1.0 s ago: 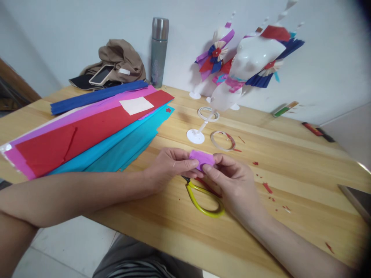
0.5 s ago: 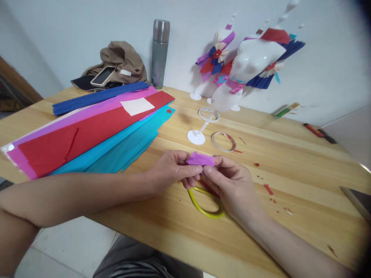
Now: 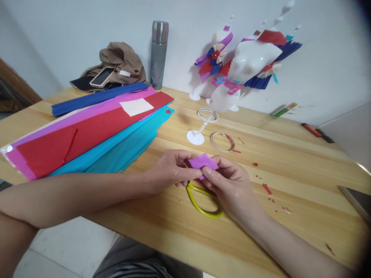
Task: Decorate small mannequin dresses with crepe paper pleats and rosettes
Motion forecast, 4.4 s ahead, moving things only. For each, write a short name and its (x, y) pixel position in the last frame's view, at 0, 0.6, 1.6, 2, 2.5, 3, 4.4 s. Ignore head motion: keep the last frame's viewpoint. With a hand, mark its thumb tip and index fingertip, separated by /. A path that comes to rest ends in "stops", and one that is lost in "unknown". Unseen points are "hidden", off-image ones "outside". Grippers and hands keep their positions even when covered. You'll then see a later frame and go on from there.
small folded purple crepe paper piece: (203, 163) (205, 168) (197, 163) (192, 157) (180, 137) (186, 141) (199, 165)
scissors with yellow and red handles: (198, 192) (198, 192) (198, 192) (198, 192) (203, 166) (215, 160) (229, 168)
left hand: (206, 173)/(201, 173) (210, 179)/(197, 178) (197, 165)/(191, 168) (192, 158)/(187, 162) (182, 136)/(175, 144) (187, 141)/(184, 144) (200, 172)/(191, 176)
right hand: (201, 167)/(203, 174) (201, 167)/(203, 170) (199, 176)/(206, 180) (208, 191)/(187, 176) (206, 173)/(202, 157) (211, 172)/(211, 159) (203, 166)/(207, 159)

